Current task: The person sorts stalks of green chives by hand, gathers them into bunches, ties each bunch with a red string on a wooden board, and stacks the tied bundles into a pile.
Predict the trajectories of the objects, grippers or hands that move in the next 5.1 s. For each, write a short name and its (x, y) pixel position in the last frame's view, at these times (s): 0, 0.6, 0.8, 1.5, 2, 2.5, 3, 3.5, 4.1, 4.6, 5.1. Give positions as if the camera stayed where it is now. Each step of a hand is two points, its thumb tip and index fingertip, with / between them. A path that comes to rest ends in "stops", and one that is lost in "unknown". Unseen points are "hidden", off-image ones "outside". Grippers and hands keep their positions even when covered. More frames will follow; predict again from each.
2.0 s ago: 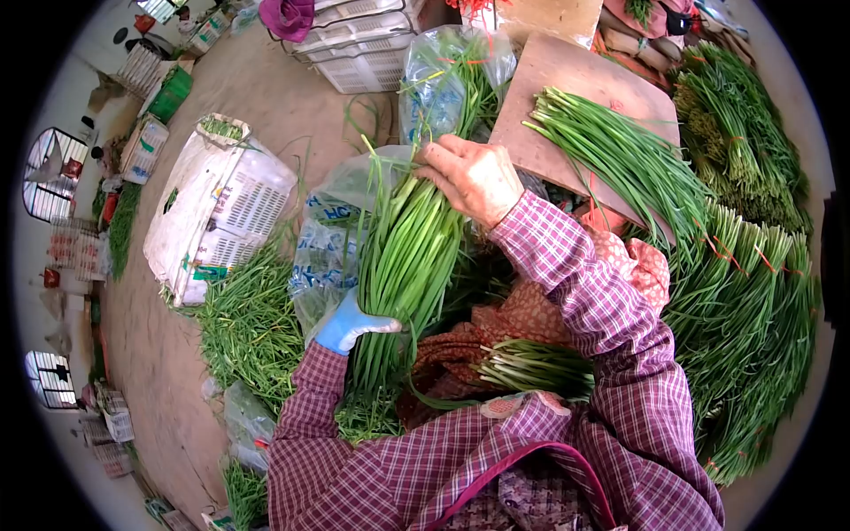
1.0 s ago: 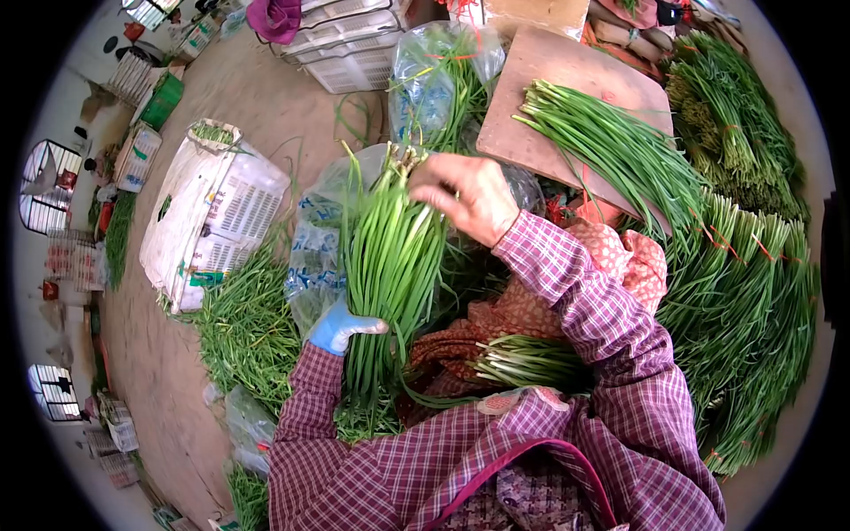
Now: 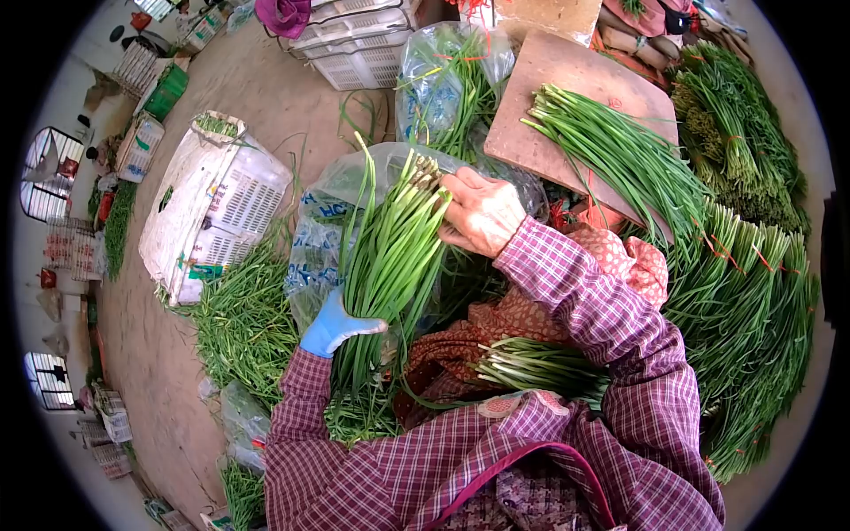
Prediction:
large bunch of green chives: (393, 259) (379, 278) (374, 281) (398, 284) (390, 277) (396, 285) (393, 284) (411, 299) (414, 288) (407, 284) (387, 273)
left hand: (385, 324)/(380, 283) (368, 341)/(356, 291) (360, 342)/(345, 295) (378, 337)/(365, 282) (368, 339)/(349, 287) (374, 336)/(356, 281) (366, 337)/(340, 284) (376, 326)/(365, 273) (380, 327)/(364, 272) (369, 321)/(357, 270) (364, 331)/(342, 281)
right hand: (447, 227)/(437, 202) (558, 136)/(569, 137) (552, 163)/(559, 148) (435, 253)/(431, 239) (518, 163)/(521, 152) (422, 255)/(419, 246) (504, 160)/(499, 154) (415, 266)/(408, 254) (473, 164)/(466, 167) (455, 258)/(441, 244) (506, 167)/(502, 170)

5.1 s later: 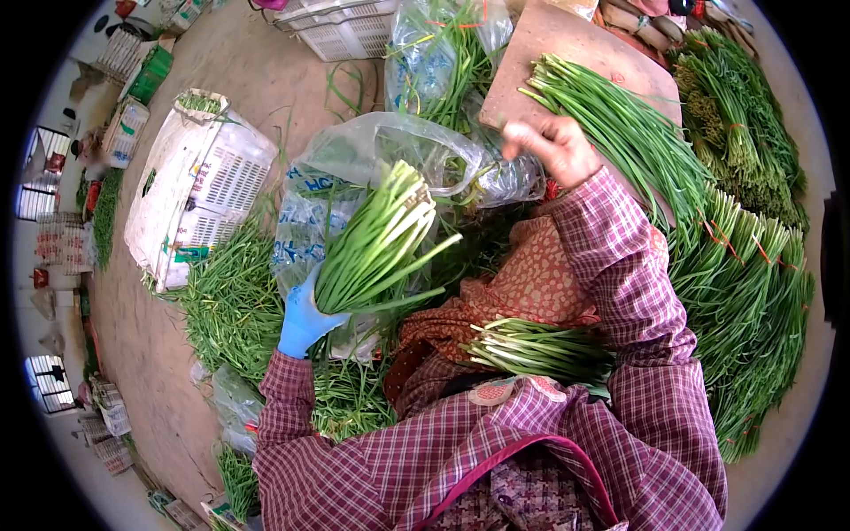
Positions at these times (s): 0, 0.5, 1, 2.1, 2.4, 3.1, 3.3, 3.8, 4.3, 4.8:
large bunch of green chives: (375, 250) (368, 242) (354, 236) (447, 159) (500, 190) (520, 179) (516, 191) (444, 212) (444, 205) (446, 199)
left hand: (352, 312)/(328, 259) (351, 313)/(344, 282) (356, 306)/(355, 271) (449, 230)/(467, 225) (500, 284)/(492, 238) (519, 267)/(540, 240) (438, 300)/(452, 248) (362, 94)/(377, 71) (369, 108)/(383, 89) (366, 116)/(368, 91)
right hand: (505, 137)/(499, 141) (461, 160)/(466, 130) (394, 201)/(411, 163) (484, 38)/(424, 62) (566, 90)/(499, 85) (559, 67)/(497, 60) (560, 88)/(499, 83) (399, 124)/(388, 77) (383, 107)/(384, 62) (400, 70)/(395, 52)

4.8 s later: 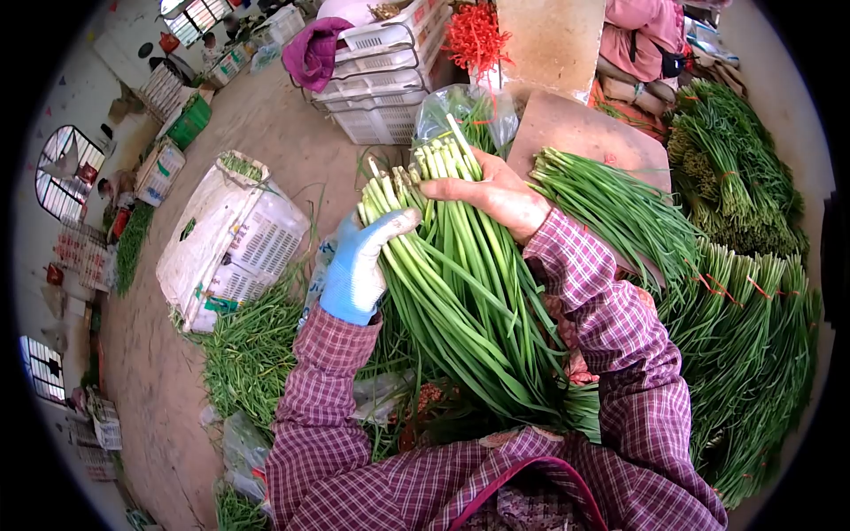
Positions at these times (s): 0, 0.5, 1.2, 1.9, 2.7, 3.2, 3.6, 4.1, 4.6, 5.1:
large bunch of green chives: (458, 279) (454, 285) (508, 211) (445, 273) (452, 277) (438, 286) (440, 277) (437, 287) (441, 288) (429, 287)
left hand: (403, 217)/(404, 196) (383, 190)/(394, 173) (237, 182)/(234, 170) (428, 210)/(419, 185) (439, 236)/(425, 222) (416, 230)/(420, 210) (415, 228)/(414, 208) (418, 220)/(418, 211) (440, 248)/(432, 231) (397, 223)/(401, 210)
right hand: (427, 184)/(423, 165) (416, 164)/(419, 160) (502, 114)/(500, 100) (420, 186)/(420, 167) (436, 184)/(438, 167) (434, 227)/(432, 204) (435, 200)/(435, 183) (424, 219)/(428, 204) (428, 199)/(434, 186) (432, 224)/(443, 211)

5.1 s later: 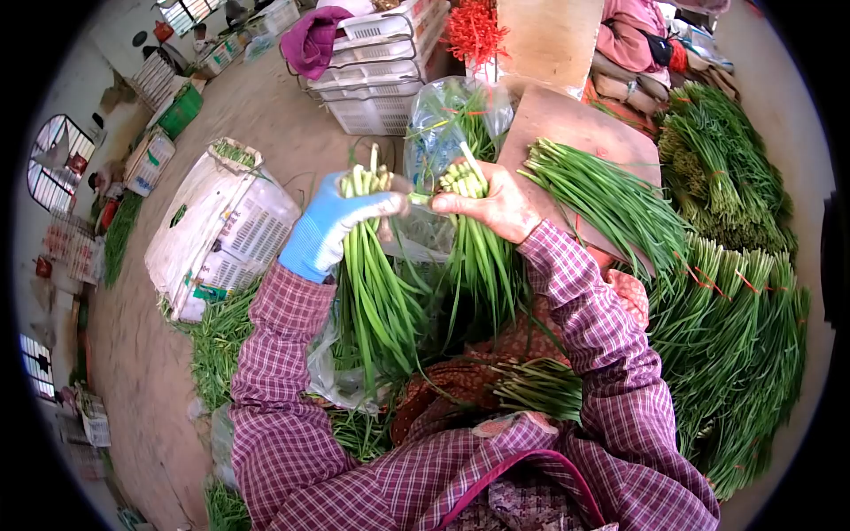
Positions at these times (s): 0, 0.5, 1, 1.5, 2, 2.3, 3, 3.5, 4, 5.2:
large bunch of green chives: (428, 265) (424, 249) (435, 305) (438, 327) (447, 332) (439, 325) (443, 321) (437, 312) (439, 314) (420, 330)
left hand: (399, 201)/(401, 189) (329, 135)/(347, 145) (372, 206)/(397, 187) (367, 240)/(395, 203) (403, 246)/(422, 220) (396, 222)/(416, 206) (388, 238)/(406, 226) (399, 248)/(435, 214) (393, 250)/(413, 228) (381, 258)/(403, 232)
right hand: (432, 203)/(442, 192) (394, 103)/(402, 110) (374, 203)/(406, 135) (379, 229)/(369, 194) (372, 230)/(363, 179) (427, 261)/(443, 242) (433, 229)/(440, 228) (593, 35)/(584, 23) (413, 202)/(417, 197) (422, 247)/(427, 235)

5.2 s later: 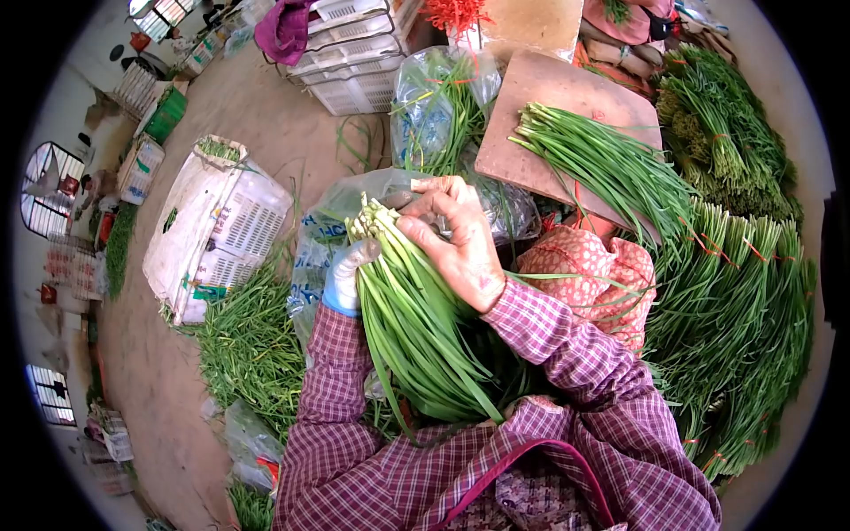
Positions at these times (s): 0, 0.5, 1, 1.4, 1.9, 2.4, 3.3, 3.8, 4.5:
large bunch of green chives: (414, 316) (387, 292) (283, 218) (313, 191) (403, 190) (527, 156) (620, 138) (605, 144) (613, 155)
left hand: (366, 243)/(389, 213) (284, 193)/(308, 160) (122, 180)/(127, 148) (476, 188)/(483, 141) (573, 216)/(587, 175) unknown
right hand: (407, 228)/(412, 215) (355, 174)/(358, 134) (480, 234)/(481, 207) (383, 249)/(400, 132) (453, 223)/(452, 129) (610, 41)/outside (576, 160)/(583, 109) (590, 166)/(597, 109) (584, 169)/(598, 119)

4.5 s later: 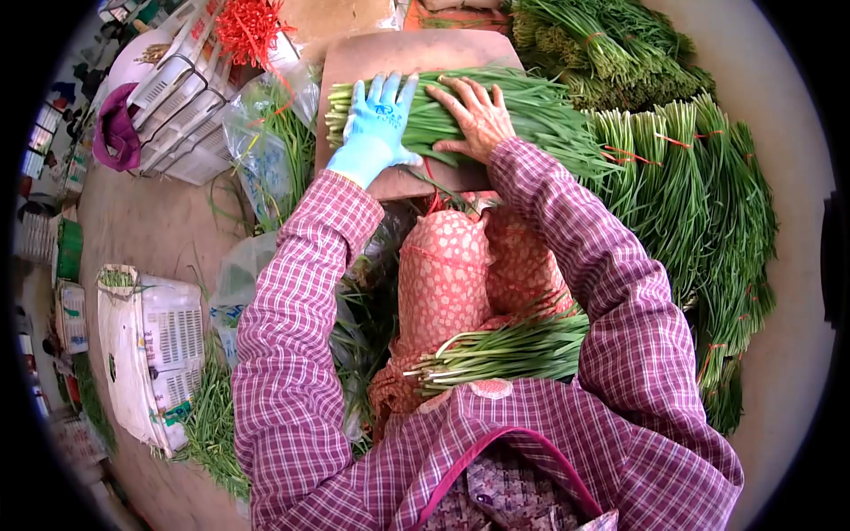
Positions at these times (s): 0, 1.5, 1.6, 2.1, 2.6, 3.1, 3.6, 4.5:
large bunch of green chives: (458, 119) (444, 144) stops
small bunch of green chives: (505, 356) (497, 308) (498, 303) (438, 278) (411, 316) (408, 317) (408, 321) (408, 330)
left hand: (414, 158)/(411, 74) (393, 276)/(358, 209) (391, 306)/(365, 245) (440, 350)/(411, 266) (351, 325)/(346, 265) (353, 330)/(347, 278) unknown
right hand: (435, 146)/(427, 86) (520, 343)/(501, 292) (522, 336)/(503, 283) (448, 346)/(441, 263) (401, 346)/(394, 261) (292, 281)/(300, 258) unknown

